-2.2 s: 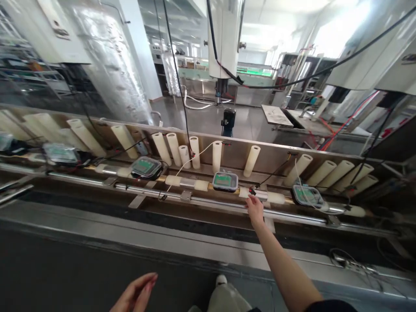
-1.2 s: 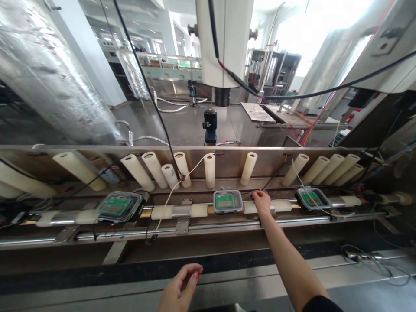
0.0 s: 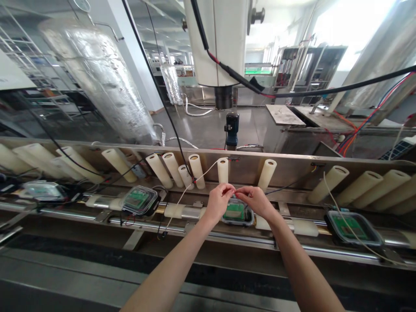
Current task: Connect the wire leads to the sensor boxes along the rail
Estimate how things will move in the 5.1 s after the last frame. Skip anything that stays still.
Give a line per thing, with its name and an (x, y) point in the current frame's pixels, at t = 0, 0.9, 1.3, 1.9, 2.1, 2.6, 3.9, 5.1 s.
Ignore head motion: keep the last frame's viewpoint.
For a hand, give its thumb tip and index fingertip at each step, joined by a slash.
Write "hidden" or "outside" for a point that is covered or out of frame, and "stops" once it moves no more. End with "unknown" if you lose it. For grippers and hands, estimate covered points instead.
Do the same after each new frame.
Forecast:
black cable with clip connector: (193, 179) (193, 179) (193, 179) (187, 172) (206, 183) (229, 185) (232, 186) (234, 189)
left hand: (236, 190)/(234, 194) (233, 191)/(232, 190) (234, 193)/(232, 196) (200, 186)/(196, 182) (212, 187)/(209, 183) (231, 190)/(231, 186) (235, 190)/(233, 188) (236, 194)/(234, 187)
right hand: (236, 194)/(234, 196) (236, 196)/(234, 200) (237, 194)/(235, 197) (238, 193)/(237, 198) (239, 192)/(238, 196) (243, 191)/(242, 195) stops

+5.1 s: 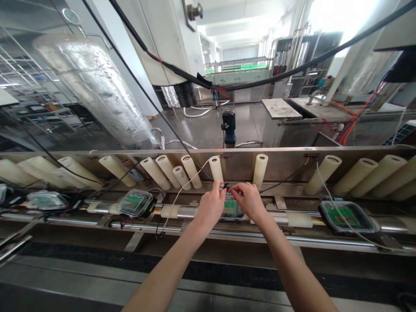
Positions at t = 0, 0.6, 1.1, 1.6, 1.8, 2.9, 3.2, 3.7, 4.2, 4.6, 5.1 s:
black cable with clip connector: (225, 186) (240, 176) stops
black cable with clip connector: hidden hidden (78, 189) (78, 189) (78, 189) (78, 189) (77, 188) (100, 191) (95, 193) (96, 195) (94, 197)
thin red and black sensor lead: (231, 189) (243, 197) hidden hidden hidden hidden hidden hidden hidden hidden hidden
thin red and black sensor lead: hidden hidden (183, 223) (183, 223) (178, 228) (159, 206) (152, 200) (148, 201) (142, 199) (139, 200) (132, 200)
left hand: (223, 192)/(222, 185) (169, 294)/(167, 270) outside unknown
right hand: (232, 192)/(232, 194) (241, 205)/(243, 196) (143, 266)/(140, 262) (147, 247)/(144, 246) (146, 241)/(147, 245) (101, 208)/(119, 209) (96, 203)/(115, 207) (105, 203)/(114, 209) (109, 203)/(113, 206) (113, 203)/(115, 207) (110, 204)/(111, 209)

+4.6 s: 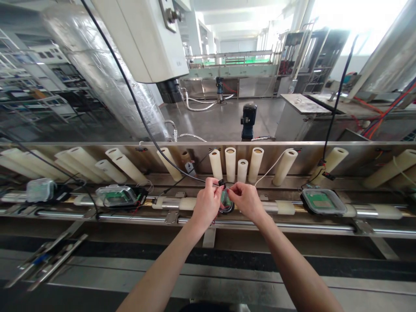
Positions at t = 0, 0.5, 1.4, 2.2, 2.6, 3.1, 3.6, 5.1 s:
black cable with clip connector: (220, 183) (221, 185) (225, 189) (199, 195) stops
black cable with clip connector: (97, 215) (97, 215) (97, 215) (97, 215) (97, 215) (97, 215) (90, 229) (95, 204)
thin red and black sensor lead: (228, 190) (227, 190) (229, 192) (224, 203) hidden hidden hidden hidden
left hand: (222, 187)/(218, 186) (222, 189)/(219, 187) (223, 193)/(221, 190) (141, 296)/(148, 271) outside (42, 293)/(55, 279) (86, 237)/(95, 229) (86, 208)/(94, 203)
right hand: (229, 192)/(229, 196) (228, 193)/(228, 198) (230, 195)/(229, 199) (223, 200)/(226, 193) (130, 235)/(129, 235) (134, 227)/(133, 224) (140, 226)/(141, 224) unknown

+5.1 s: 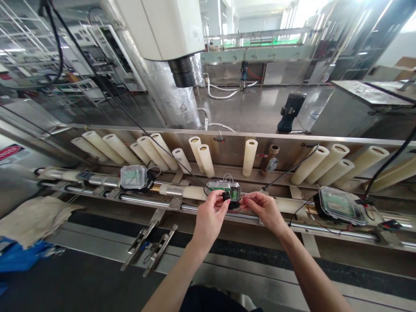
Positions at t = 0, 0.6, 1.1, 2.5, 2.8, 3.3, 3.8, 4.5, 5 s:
black cable with clip connector: (226, 197) (231, 201) (231, 198) (231, 200) (231, 200) (231, 199) (231, 202) (233, 203) (226, 211)
left hand: (230, 201)/(226, 195) (234, 204)/(231, 196) (233, 201)/(229, 199) (232, 202)/(228, 201) (233, 202)/(228, 201) (233, 203)/(229, 201) (232, 203)/(229, 203) (231, 205)/(231, 205) (222, 224)/(220, 213)

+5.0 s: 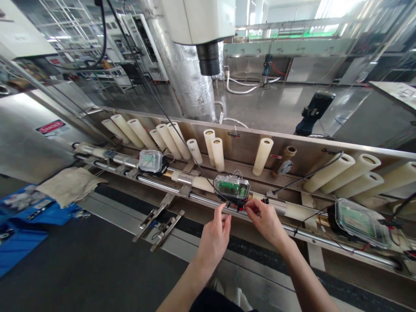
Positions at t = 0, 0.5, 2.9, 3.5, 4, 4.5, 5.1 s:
thin red and black sensor lead: (244, 207) (231, 208) hidden hidden hidden hidden hidden
thin red and black sensor lead: hidden hidden (141, 148) (146, 148) (107, 152) stops
left hand: (227, 218)/(226, 207) (163, 255)/(173, 245) (92, 167)/(103, 167) (116, 157)/(121, 160) (99, 153)/(107, 153) (90, 145)/(104, 136) (94, 151)/(99, 147)
right hand: (247, 208)/(246, 211) (228, 214)/(232, 208) (138, 146)/(143, 150) (143, 150)/(148, 152) (104, 156)/(108, 156) (100, 148)/(107, 153) (101, 150)/(105, 156)

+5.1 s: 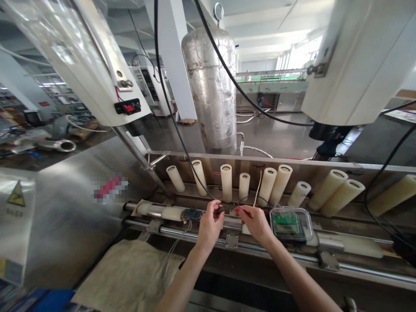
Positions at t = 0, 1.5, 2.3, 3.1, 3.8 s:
black cable with clip connector: (220, 209) (226, 216) (227, 218) (229, 216) (230, 218)
thin red and black sensor lead: (237, 210) (233, 218) (234, 218) (238, 219) (238, 219)
left hand: (222, 212)/(220, 203) (228, 220)/(222, 219) (230, 221)/(223, 217) (234, 220)/(223, 217) (232, 222)/(224, 219)
right hand: (237, 210)/(234, 216) (237, 219)/(234, 226) (236, 218)/(233, 225) (242, 221)/(238, 224) (240, 220)/(237, 224)

